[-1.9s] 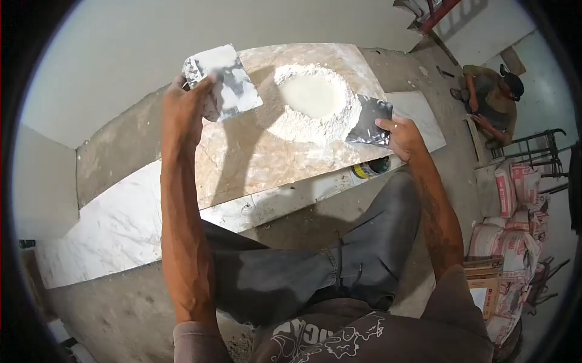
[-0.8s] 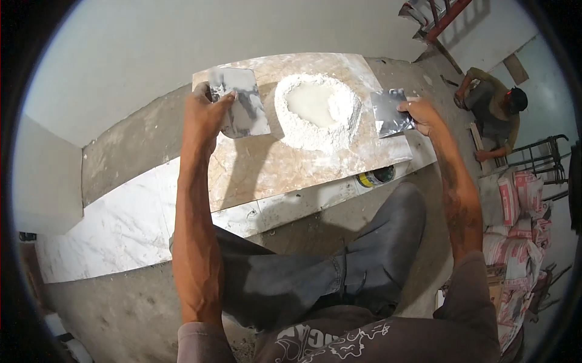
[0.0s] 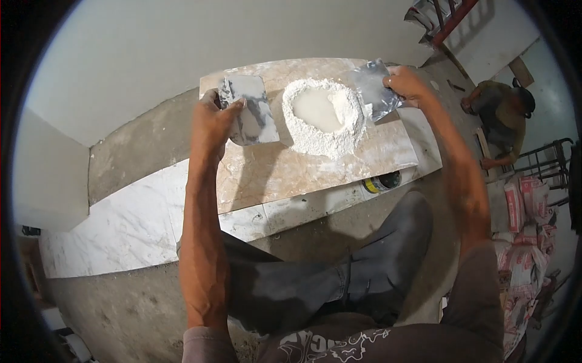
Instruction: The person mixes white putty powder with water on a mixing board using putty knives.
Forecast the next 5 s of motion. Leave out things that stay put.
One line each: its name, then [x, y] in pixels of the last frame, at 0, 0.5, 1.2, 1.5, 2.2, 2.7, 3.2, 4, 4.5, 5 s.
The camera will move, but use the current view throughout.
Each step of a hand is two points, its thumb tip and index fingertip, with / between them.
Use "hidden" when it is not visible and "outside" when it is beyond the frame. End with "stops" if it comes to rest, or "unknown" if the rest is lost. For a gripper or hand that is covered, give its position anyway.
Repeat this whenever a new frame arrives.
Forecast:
putty-coated light gray scraper: [249, 110] [235, 121] [235, 116] [225, 124] [220, 122] [213, 116] [196, 119] [212, 118] [224, 116] [229, 111]
dark steel scraper: [376, 90] [365, 87] [332, 60] [347, 66] [307, 62] [294, 55] [271, 83] [358, 67] [318, 64] [324, 54]
left hand: [243, 100]/[237, 93] [230, 110]/[222, 104] [231, 107]/[225, 100] [218, 115]/[212, 108] [216, 111]/[209, 106] [204, 105]/[198, 98] [186, 110]/[183, 104] [203, 110]/[198, 103] [217, 105]/[210, 98] [223, 102]/[218, 95]
right hand: [383, 85]/[382, 86] [371, 78]/[374, 80] [340, 53]/[334, 41] [349, 56]/[348, 51] [312, 54]/[304, 44] [302, 44]/[289, 38] [275, 70]/[270, 70] [361, 56]/[364, 50] [328, 56]/[323, 48] [330, 44]/[327, 34]

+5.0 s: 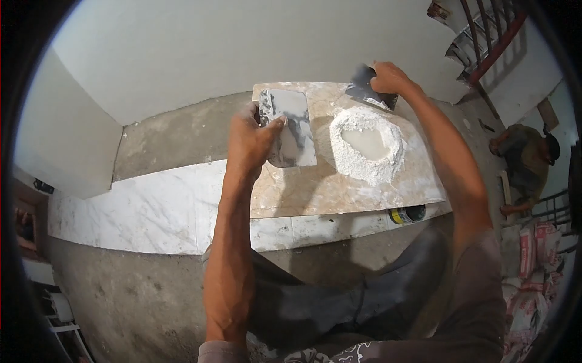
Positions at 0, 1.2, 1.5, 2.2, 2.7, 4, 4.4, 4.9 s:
putty-coated light gray scraper: [287, 127] [287, 124] [293, 125] [301, 125] stops
dark steel scraper: [371, 89] [411, 110] [425, 151] [410, 130] [412, 184] [390, 202] [375, 185] [385, 163]
left hand: [284, 117]/[279, 110] [285, 115]/[278, 106] [289, 115]/[286, 107] [299, 115]/[294, 107] stops
right hand: [378, 80]/[376, 71] [420, 103]/[416, 95] [432, 144]/[428, 145] [414, 123]/[419, 112] [425, 181]/[419, 177] [404, 202]/[400, 198] [393, 184]/[385, 182] [404, 158]/[398, 159]

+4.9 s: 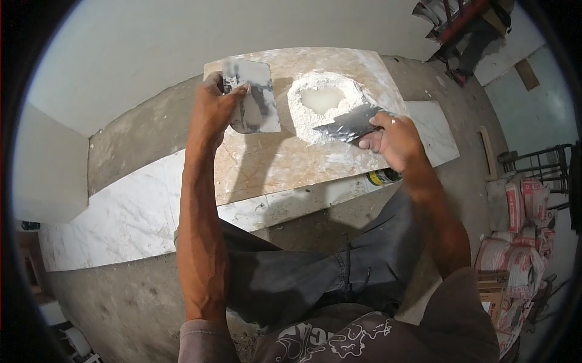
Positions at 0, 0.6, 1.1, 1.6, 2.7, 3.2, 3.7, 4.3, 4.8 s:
putty-coated light gray scraper: [251, 95] [239, 104] [236, 99] [237, 100] [207, 148] [197, 220] [199, 227] [194, 224] [192, 222]
dark steel scraper: [353, 124] [338, 167] [313, 147] [332, 123] [304, 40] [257, 118] [265, 114] [275, 72] [261, 47]
left hand: [248, 86]/[242, 77] [234, 92]/[230, 86] [227, 88]/[223, 83] [229, 89]/[226, 81] [197, 134]/[185, 126] [174, 212]/[154, 196] [176, 217]/[152, 198] [181, 212]/[159, 193] [183, 211]/[163, 193]
right hand: [374, 117]/[367, 118] [360, 171]/[350, 167] [326, 154]/[317, 153] [359, 122]/[343, 121] [326, 26]/[327, 19] [254, 106]/[246, 113] [263, 102]/[255, 107] [278, 42]/[262, 49] [264, 33]/[252, 37]

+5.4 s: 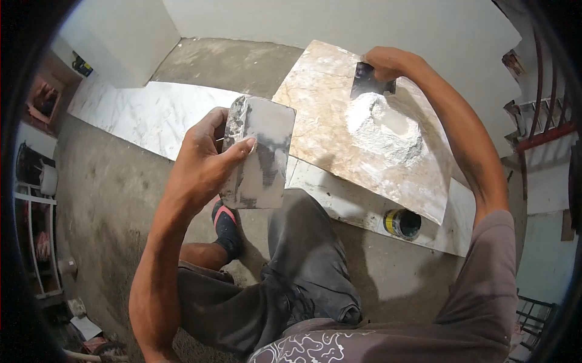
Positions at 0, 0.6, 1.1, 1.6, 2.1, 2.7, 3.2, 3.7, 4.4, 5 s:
putty-coated light gray scraper: [257, 152] [252, 141] [218, 131] [229, 130] [232, 128] [235, 127] [238, 127] [242, 131] [272, 145] [270, 148]
dark steel scraper: [373, 81] [380, 78] [339, 148] [359, 135] [381, 128] [335, 115] [366, 109] [430, 111] [429, 159] [430, 139]
left hand: [257, 143]/[248, 124] [250, 130]/[240, 111] [207, 114]/[200, 99] [221, 114]/[208, 92] [225, 111]/[216, 94] [226, 110]/[214, 91] [232, 109]/[224, 92] [237, 116]/[225, 97] [267, 132]/[262, 115] [266, 135]/[263, 117]
right hand: [385, 71]/[379, 69] [396, 67]/[379, 63] [337, 134]/[333, 129] [363, 117]/[363, 117] [389, 110]/[389, 113] [347, 144]/[351, 140] [390, 134]/[390, 134] [448, 116]/[449, 110] [441, 157]/[437, 157] [437, 128]/[436, 133]

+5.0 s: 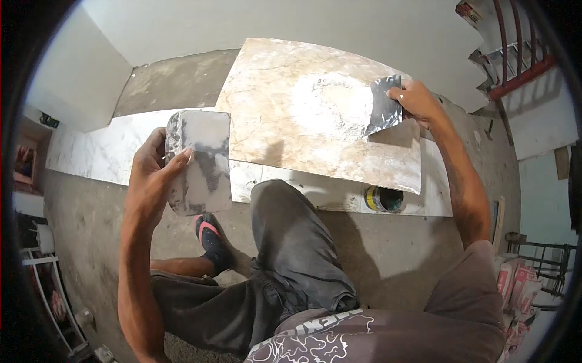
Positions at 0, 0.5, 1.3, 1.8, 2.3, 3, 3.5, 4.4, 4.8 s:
putty-coated light gray scraper: [199, 162] [190, 164] [187, 165] [182, 162] [188, 160] stops
dark steel scraper: [385, 104] [404, 96] [379, 84] [392, 37] [380, 63] [407, 105] [391, 152] [361, 138] [366, 119]
left hand: [189, 152]/[187, 134] [181, 153]/[179, 136] [179, 153]/[175, 135] [173, 150]/[171, 133] [180, 149]/[178, 133] stops
right hand: [389, 90]/[390, 97] [410, 86]/[411, 88] [376, 71]/[378, 74] [398, 31]/[394, 26] [382, 54]/[384, 42] [414, 95]/[409, 94] [406, 142]/[400, 141] [382, 135]/[372, 132] [385, 110]/[378, 109]

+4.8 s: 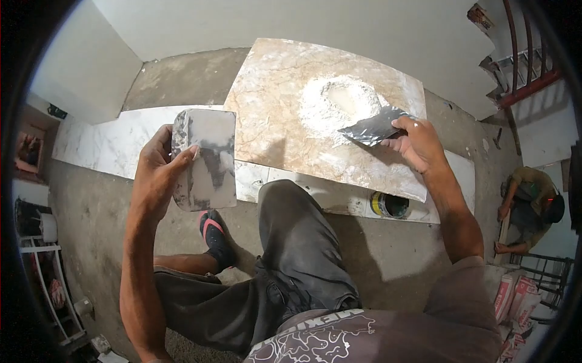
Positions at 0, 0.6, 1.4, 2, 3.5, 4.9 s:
putty-coated light gray scraper: [204, 160] [212, 161] [213, 157] [219, 163] [213, 166] [208, 164]
dark steel scraper: [376, 127] [403, 98] [409, 147] stops
black can with yellow label: [390, 204] [390, 204] [390, 204] [393, 207] [415, 92] [379, 84]
left hand: [197, 149]/[193, 134] [204, 150]/[201, 133] [201, 147]/[198, 122] [208, 149]/[206, 131] [206, 156]/[204, 138] [201, 154]/[197, 134]
right hand: [396, 119]/[388, 119] [408, 81]/[410, 90] [457, 156]/[451, 154] [387, 220]/[398, 212] [413, 112]/[434, 82] [389, 103]/[397, 74]

